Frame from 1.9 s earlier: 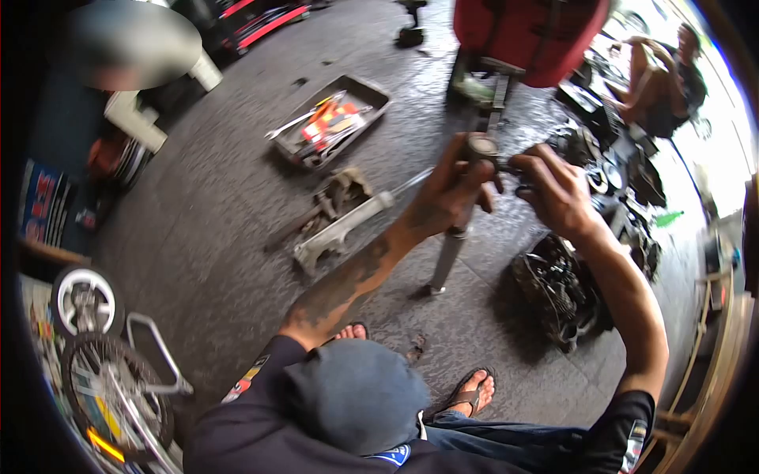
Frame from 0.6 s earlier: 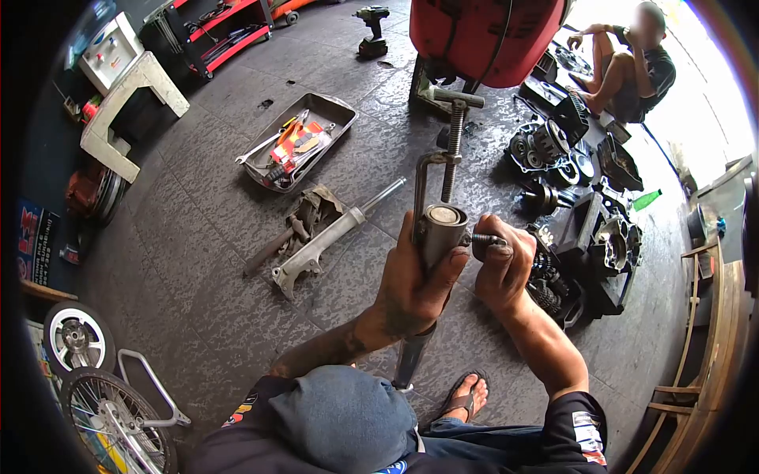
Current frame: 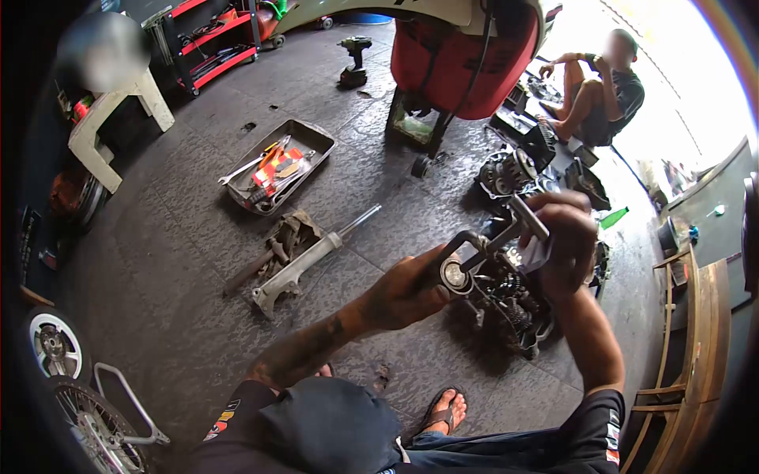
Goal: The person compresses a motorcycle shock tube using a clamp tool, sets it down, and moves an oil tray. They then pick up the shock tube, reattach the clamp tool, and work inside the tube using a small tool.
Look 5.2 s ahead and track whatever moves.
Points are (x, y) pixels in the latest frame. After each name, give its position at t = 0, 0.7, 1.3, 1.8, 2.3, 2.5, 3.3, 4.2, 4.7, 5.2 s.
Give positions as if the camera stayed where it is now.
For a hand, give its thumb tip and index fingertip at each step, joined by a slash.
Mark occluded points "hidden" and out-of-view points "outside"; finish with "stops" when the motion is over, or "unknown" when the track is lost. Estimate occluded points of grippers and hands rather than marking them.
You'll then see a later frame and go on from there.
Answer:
silver motorcycle shock tube: (453, 277) (464, 278) (465, 286) (465, 294) (468, 288) (462, 282) (459, 274) (466, 286) (475, 295) (471, 315)
T-handle screw clamp tool: (486, 243) (496, 248) (500, 260) (488, 272) (495, 266) (486, 259) (482, 248) (490, 261) (493, 270) (488, 294)
left hand: (447, 288)/(457, 262) (455, 288)/(481, 274) (452, 294)/(481, 283) (453, 301)/(479, 296) (453, 290)/(473, 293) (447, 282)/(470, 291) (445, 275)/(473, 279) (449, 294)/(486, 269) (458, 306)/(491, 281) (455, 332)/(489, 306)
right hand: (559, 268)/(533, 216) (485, 219)/(464, 182) (544, 234)/(540, 206) (525, 265)/(514, 246) (544, 261)/(534, 228) (517, 251)/(526, 225) (514, 290)/(526, 265) (564, 253)/(534, 213) (477, 253)/(472, 207) (499, 292)/(478, 223)

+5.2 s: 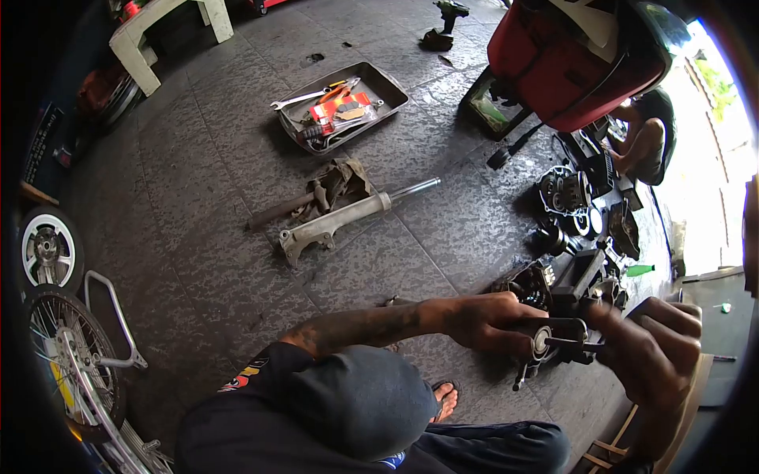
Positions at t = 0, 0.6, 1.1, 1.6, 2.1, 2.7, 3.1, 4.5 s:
silver motorcycle shock tube: (541, 344) (545, 316) (541, 320) (542, 326) (537, 314) (539, 325) (536, 313) (532, 331)
T-handle screw clamp tool: (578, 337) (582, 308) (577, 310) (581, 318) (576, 304) (576, 317) (576, 304) (570, 324)
left hand: (527, 358)/(554, 337) (533, 328)/(563, 300) (529, 332)/(559, 308) (530, 340)/(557, 312) (527, 326)/(557, 302) (529, 336)/(551, 317) (528, 326)/(558, 302) (519, 335)/(531, 334)
right hand: (600, 345)/(615, 279) (610, 307)/(624, 305) (603, 331)/(631, 310) (620, 313)/(626, 295) (618, 314)/(625, 295) (614, 324)/(622, 304) (609, 316)/(625, 289) (588, 343)/(618, 315)

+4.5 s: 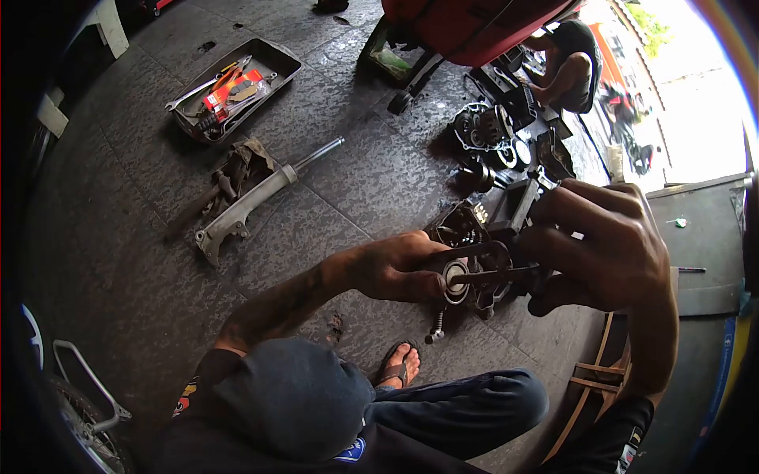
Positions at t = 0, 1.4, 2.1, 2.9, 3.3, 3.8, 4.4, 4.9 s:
silver motorcycle shock tube: (455, 281) (459, 246) (453, 262) (452, 256) (447, 274) (449, 255) (458, 258) (461, 253)
T-handle screw clamp tool: (498, 267) (488, 229) (483, 247) (482, 241) (487, 257) (489, 237) (492, 238) (501, 228)
left hand: (438, 290)/(459, 284) (469, 276)/(457, 224) (459, 291)/(453, 233) (462, 289)/(451, 231) (427, 289)/(453, 273) (450, 274)/(455, 242) (459, 277)/(453, 228) (460, 279)/(453, 235)
right hand: (526, 287)/(558, 247) (522, 213)/(545, 247) (520, 241)/(548, 272) (521, 264)/(550, 266) (530, 276)/(549, 217) (526, 252)/(540, 186) (507, 266)/(545, 223) (540, 228)/(553, 229)

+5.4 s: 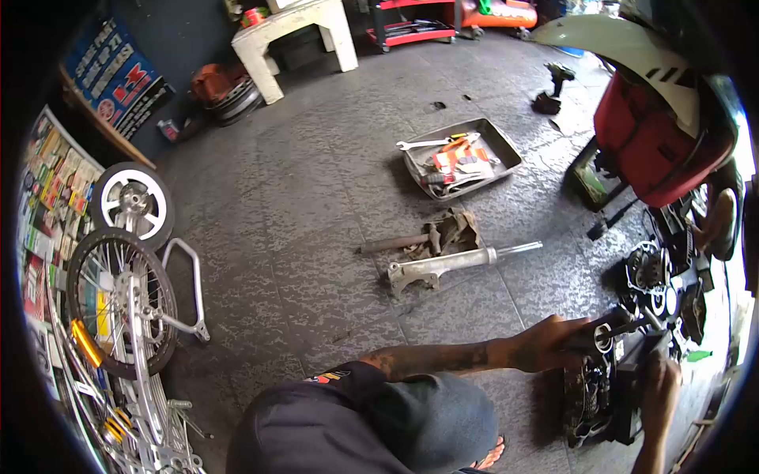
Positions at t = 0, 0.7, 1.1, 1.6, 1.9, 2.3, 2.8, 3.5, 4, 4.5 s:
silver motorcycle shock tube: (601, 339) (498, 334) (487, 323) (483, 319) (480, 321) (491, 326) (494, 340) stops
T-handle screw clamp tool: (629, 324) (470, 225) (457, 233) (462, 240) (459, 241) (460, 242) stops
left hand: (585, 367)/(604, 325) (482, 256)/(503, 269) (472, 252)/(479, 272) (482, 264)/(472, 278) (476, 265)/(466, 282) (467, 277)/(453, 294) (414, 405)/(383, 408) unknown
right hand: (659, 362)/(657, 365) (500, 401)/(521, 370) (502, 390)/(514, 381) (497, 383)/(510, 374) (497, 383)/(510, 373) (529, 379)/(539, 368) outside unknown

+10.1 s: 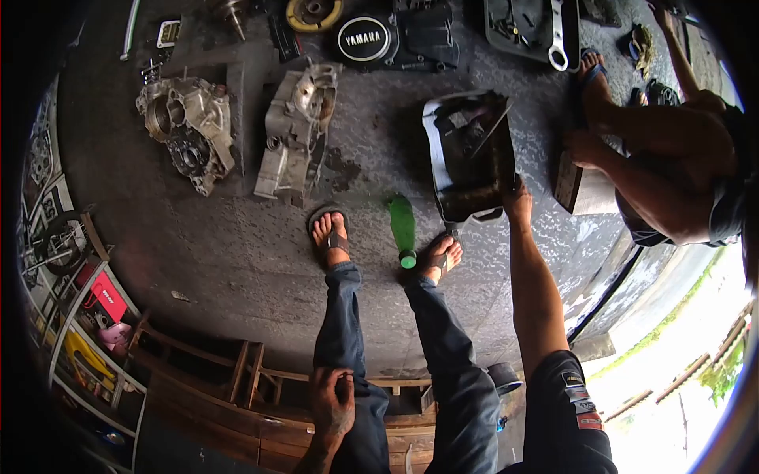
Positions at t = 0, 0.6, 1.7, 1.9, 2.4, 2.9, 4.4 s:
black cut jerrycan oil tray: (470, 156) (502, 201) (262, 302) (284, 292) (335, 277) (343, 263) hidden
left hand: (349, 376)/(348, 373) (373, 403)/(368, 399) (218, 398)/(210, 382) (229, 399)/(221, 384) (249, 405)/(240, 392) (249, 403)/(239, 390) unknown
right hand: (505, 178)/(514, 172) (558, 235)/(555, 228) (306, 352)/(315, 339) (338, 328)/(342, 316) (390, 290)/(388, 285) (397, 272)/(409, 261) unknown

